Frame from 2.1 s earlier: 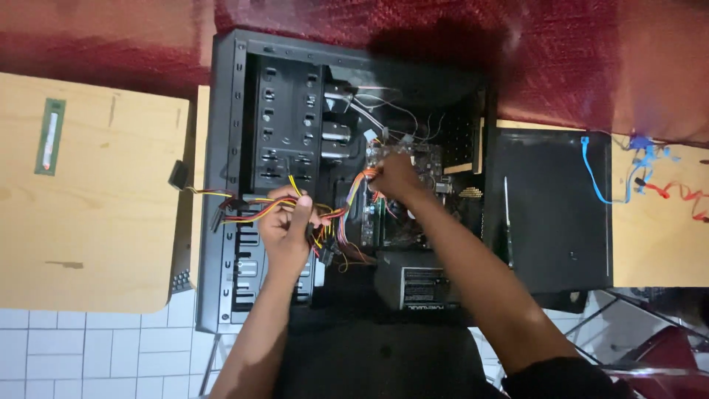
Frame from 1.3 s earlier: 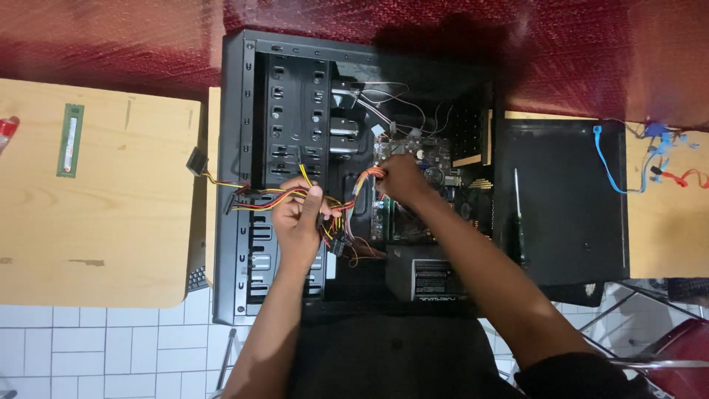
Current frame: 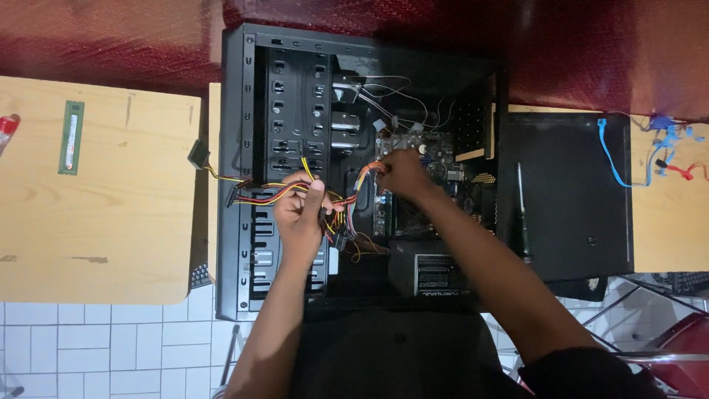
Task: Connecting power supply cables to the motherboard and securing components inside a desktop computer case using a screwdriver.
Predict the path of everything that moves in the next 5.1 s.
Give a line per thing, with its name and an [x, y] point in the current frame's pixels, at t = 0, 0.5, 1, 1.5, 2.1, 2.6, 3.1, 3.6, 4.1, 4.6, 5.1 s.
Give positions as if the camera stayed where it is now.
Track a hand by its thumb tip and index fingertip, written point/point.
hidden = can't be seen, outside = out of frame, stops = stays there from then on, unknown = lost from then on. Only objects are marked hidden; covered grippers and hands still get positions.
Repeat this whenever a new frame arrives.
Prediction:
right hand: [382, 177]/[391, 179] [380, 179]/[392, 182] [383, 196]/[381, 174] [382, 199]/[383, 167] [380, 194]/[382, 172] [383, 200]/[387, 166] [380, 202]/[388, 171] [376, 188]/[394, 173] [379, 183]/[388, 193] [371, 176]/[383, 189] [383, 197]/[387, 175]

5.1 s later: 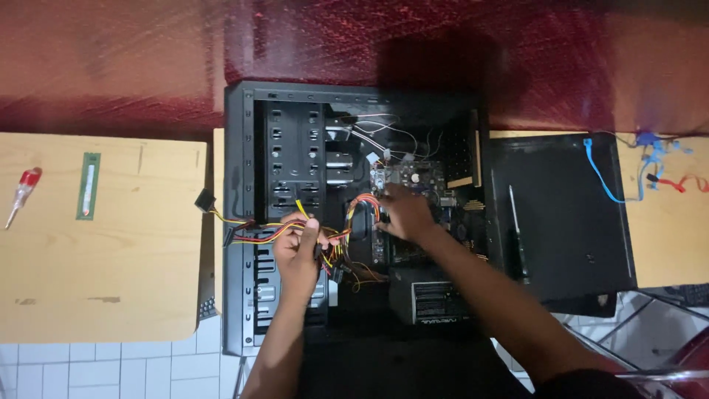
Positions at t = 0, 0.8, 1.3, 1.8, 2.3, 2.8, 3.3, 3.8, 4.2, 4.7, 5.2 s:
power cable bundle with black connectors: [282, 229] [339, 258] [287, 240] [319, 242] [375, 178] [370, 189] stops
yellow and black CPU power cable: [301, 208] [383, 244] [413, 237] [429, 223] [446, 256] [453, 269] [442, 269] [408, 229] [388, 221] [371, 232] [374, 234]
left hand: [313, 220]/[313, 216] [368, 256]/[368, 249] [317, 229]/[320, 219] [345, 266]/[354, 257] [387, 206]/[387, 196] [465, 243]/[470, 218] [430, 278]/[435, 261] [437, 244]/[445, 233] [440, 248]/[447, 244] [422, 257]/[425, 254] [432, 250]/[425, 249]
right hand: [379, 225]/[382, 203] [393, 235]/[387, 227] [456, 217]/[453, 214] [484, 185]/[480, 192] [514, 234]/[515, 236] [488, 274]/[494, 267] [473, 270]/[486, 253] [556, 268]/[563, 262] [554, 265]/[557, 257] [556, 264]/[556, 259] [557, 280]/[557, 277]

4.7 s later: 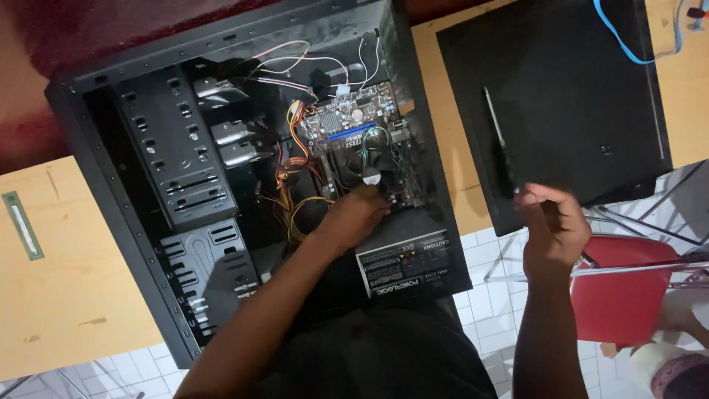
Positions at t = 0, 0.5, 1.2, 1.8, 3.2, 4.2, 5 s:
left hand: [383, 212]/[387, 207] [395, 200]/[387, 201] [391, 200]/[390, 194] [392, 201]/[393, 194] [393, 197]/[395, 192] [386, 200]/[381, 196] [389, 203]/[387, 194]
right hand: [529, 198]/[530, 189] [538, 211]/[540, 206] [533, 216]/[535, 209] [527, 213]/[527, 209] [526, 215]/[527, 211] stops

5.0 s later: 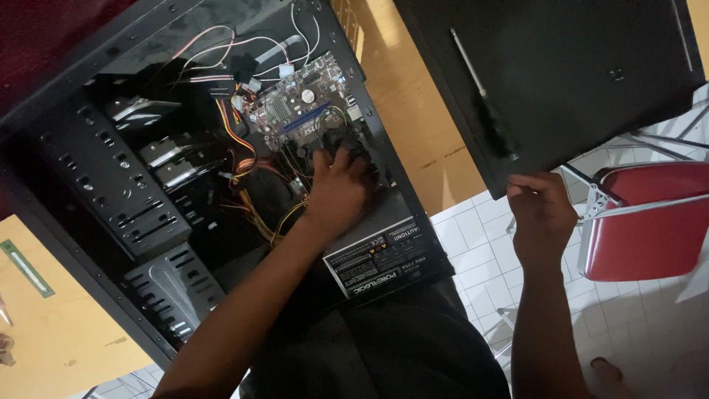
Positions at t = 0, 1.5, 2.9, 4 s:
left hand: [365, 191]/[360, 181] [342, 209]/[352, 211] [361, 208]/[367, 199] [359, 190]/[364, 156]
right hand: [511, 187]/[513, 179] [473, 183]/[478, 172] [478, 196]/[485, 173] [521, 205]/[540, 204]

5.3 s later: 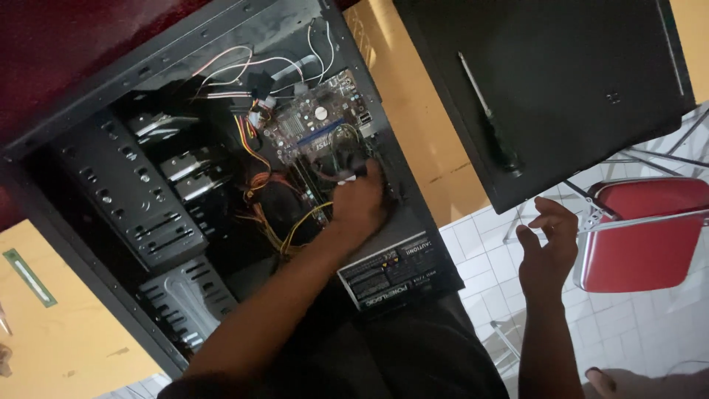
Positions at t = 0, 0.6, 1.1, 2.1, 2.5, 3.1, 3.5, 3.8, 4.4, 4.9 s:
power cable bundle with black connectors: [260, 166] [260, 166] [260, 166] [260, 166] [266, 167] [252, 153] [223, 183] [222, 182] [264, 159] [259, 178]
left hand: [383, 197]/[373, 173] [372, 213]/[373, 211] [380, 206]/[382, 206] [220, 344]/[166, 313] [210, 328]/[170, 299] [200, 332]/[172, 302] [252, 251]/[182, 199] [207, 227]/[192, 198] [256, 167]/[266, 165] [315, 251]/[294, 226]
right hand: [524, 222]/[534, 224] [524, 231]/[533, 233] [525, 237]/[534, 237] [391, 263]/[414, 218] [272, 187]/[268, 164] [244, 179]/[251, 141] [252, 200]/[236, 166] [266, 190]/[254, 171] [274, 198]/[263, 190] [252, 189]/[262, 180]

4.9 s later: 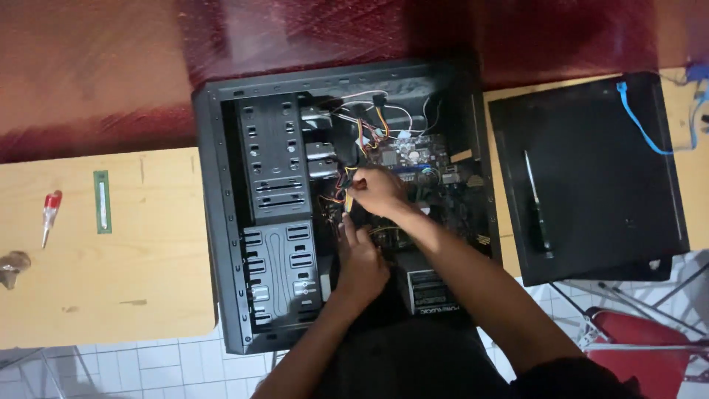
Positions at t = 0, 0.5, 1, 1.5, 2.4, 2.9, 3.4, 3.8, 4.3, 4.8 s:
power cable bundle with black connectors: [352, 183] [345, 188] [354, 181] [353, 193] [340, 193] [338, 187] [305, 191] [303, 189] [312, 193] [333, 203]
power cable with white Molex connectors: [383, 139] [383, 139] [383, 139] [383, 139] [390, 139] [376, 121] [365, 151] [383, 146] [442, 223] [429, 220]
left hand: [379, 255]/[368, 229] [371, 235]/[352, 206] [369, 250]/[357, 211] [373, 257]/[376, 232] [337, 229]/[339, 210] [353, 209]/[334, 185] [306, 196]/[309, 178] [311, 194]/[312, 179] [321, 208]/[321, 191] [336, 207]/[346, 190]
right hand: [348, 188]/[352, 186] [339, 190]/[343, 180] [352, 179]/[356, 165] [355, 197]/[358, 181] [390, 150]/[393, 130] [374, 144]/[371, 131] [364, 161]/[371, 149] [402, 152]/[399, 126] [445, 226]/[441, 194] [427, 225]/[431, 202]

